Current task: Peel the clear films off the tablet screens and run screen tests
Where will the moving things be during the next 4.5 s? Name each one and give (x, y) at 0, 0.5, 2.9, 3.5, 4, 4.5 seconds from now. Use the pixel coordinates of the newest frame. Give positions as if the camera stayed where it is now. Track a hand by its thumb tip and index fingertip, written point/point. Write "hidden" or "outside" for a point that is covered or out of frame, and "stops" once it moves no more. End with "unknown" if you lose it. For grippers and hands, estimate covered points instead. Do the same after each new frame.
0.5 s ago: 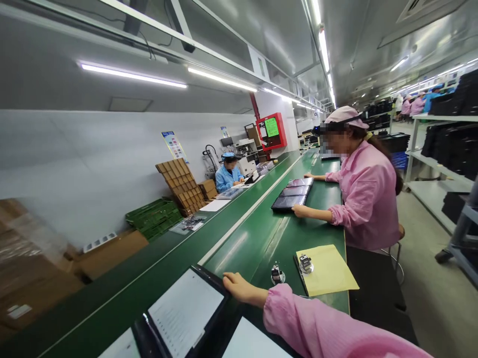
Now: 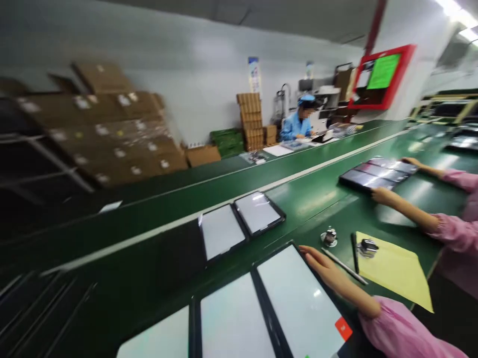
black tray with three tablets: (235, 323) outside outside stops
clear screen film: (302, 303) (307, 307) (299, 335) (291, 303) (277, 252) (280, 255)
clear screen film: (235, 323) outside outside stops
right hand: (300, 253)/(292, 250) (308, 264)/(301, 253) outside (299, 275)/(303, 287) (288, 241)/(290, 242) (293, 243)/(295, 244)

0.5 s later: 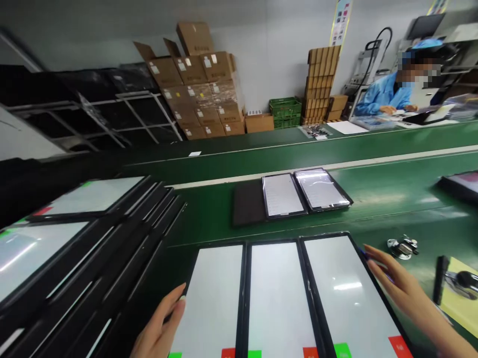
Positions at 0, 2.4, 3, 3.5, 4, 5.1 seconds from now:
clear screen film: (350, 296) (345, 318) (338, 286) (329, 234) (338, 238) (341, 288)
left hand: (184, 297)/(188, 286) (290, 261)/(294, 276) (307, 232)/(309, 233) (296, 233)/(296, 236) (284, 238)/(283, 236) unknown
right hand: (365, 260)/(353, 245) outside (355, 266)/(356, 279) (345, 228)/(346, 229) (352, 232)/(355, 234) (388, 332)/(366, 322)

